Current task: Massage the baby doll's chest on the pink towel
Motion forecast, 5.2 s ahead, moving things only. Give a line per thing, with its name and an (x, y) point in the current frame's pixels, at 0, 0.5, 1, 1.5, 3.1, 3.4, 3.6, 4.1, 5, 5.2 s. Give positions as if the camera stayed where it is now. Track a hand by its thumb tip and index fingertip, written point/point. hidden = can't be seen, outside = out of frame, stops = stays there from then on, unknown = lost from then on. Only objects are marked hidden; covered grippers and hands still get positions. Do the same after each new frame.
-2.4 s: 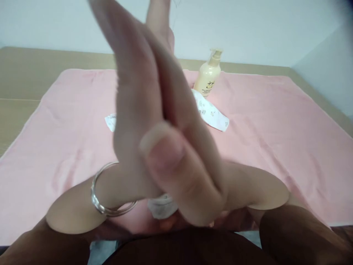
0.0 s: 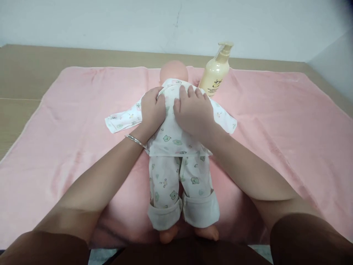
left hand: (160, 95)/(168, 94) (160, 96)/(168, 95) (165, 95)/(171, 97) (168, 96)/(168, 104) (166, 92)/(166, 103) (166, 101)/(167, 109) (165, 97)/(166, 104) (170, 100)/(173, 108) (167, 93)/(167, 104) (167, 94)/(168, 104)
right hand: (175, 101)/(176, 89) (175, 97)/(180, 88) (177, 92)/(179, 87) (175, 96)/(178, 100) (172, 95)/(175, 97) unknown

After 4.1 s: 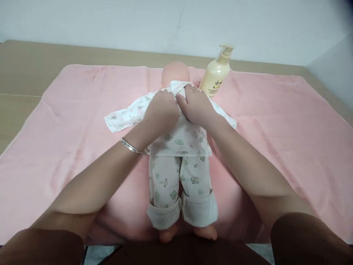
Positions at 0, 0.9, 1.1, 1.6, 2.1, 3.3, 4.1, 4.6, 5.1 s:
left hand: (172, 101)/(174, 108) (169, 93)/(169, 104) (168, 94)/(169, 104) (170, 93)/(169, 102) (170, 93)/(169, 103) (175, 99)/(173, 100) (170, 99)/(170, 108) (164, 94)/(170, 99) (163, 93)/(170, 99)
right hand: (178, 94)/(179, 95) (176, 99)/(178, 98) (178, 101)/(179, 104) (178, 97)/(179, 90) (178, 97)/(179, 88) (182, 91)/(181, 93) (178, 96)/(180, 93) (180, 96)/(174, 85) (174, 103)/(163, 97)

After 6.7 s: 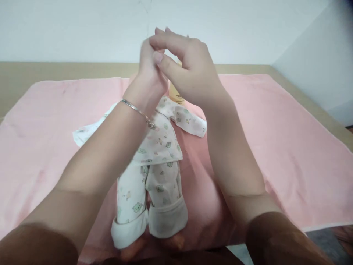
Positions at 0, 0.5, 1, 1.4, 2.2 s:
right hand: (164, 55)/(142, 61) (176, 67)/(166, 63) (165, 73)/(166, 54) (155, 81)/(167, 60) (162, 84)/(175, 50)

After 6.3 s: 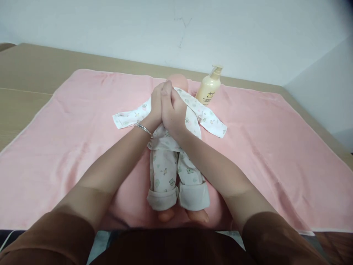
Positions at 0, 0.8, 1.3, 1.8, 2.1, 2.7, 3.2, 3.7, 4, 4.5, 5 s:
left hand: (171, 85)/(170, 94) (163, 88)/(171, 98) (166, 88)/(172, 100) (162, 90)/(170, 97) (160, 89)/(168, 97) (162, 85)/(167, 98) (160, 87)/(166, 98) (164, 92)/(168, 100) (167, 99)/(171, 96) (176, 100)/(178, 96) (176, 105)/(179, 95)
right hand: (163, 82)/(163, 100) (168, 103)/(160, 107) (175, 103)/(174, 93) (171, 114)/(170, 99) (173, 105)/(171, 94) (171, 106)/(167, 98) (170, 113)/(166, 102) (172, 115)/(176, 99) (174, 109)/(172, 97) (180, 101)/(180, 94) (180, 97)/(180, 100)

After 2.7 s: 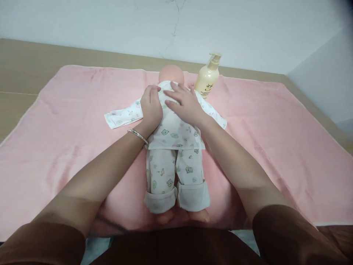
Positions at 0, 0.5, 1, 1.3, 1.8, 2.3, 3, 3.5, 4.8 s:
left hand: (154, 79)/(161, 93) (153, 82)/(161, 94) (157, 87)/(162, 95) (162, 95)/(165, 92) (172, 96)/(174, 91) (171, 101)/(175, 90) (170, 100)/(171, 92) (165, 100)/(166, 102) (169, 101)/(169, 108)
right hand: (166, 102)/(162, 94) (166, 110)/(160, 98) (167, 112)/(171, 95) (169, 106)/(167, 93) (175, 97)/(176, 88) (176, 92)/(176, 95) unknown

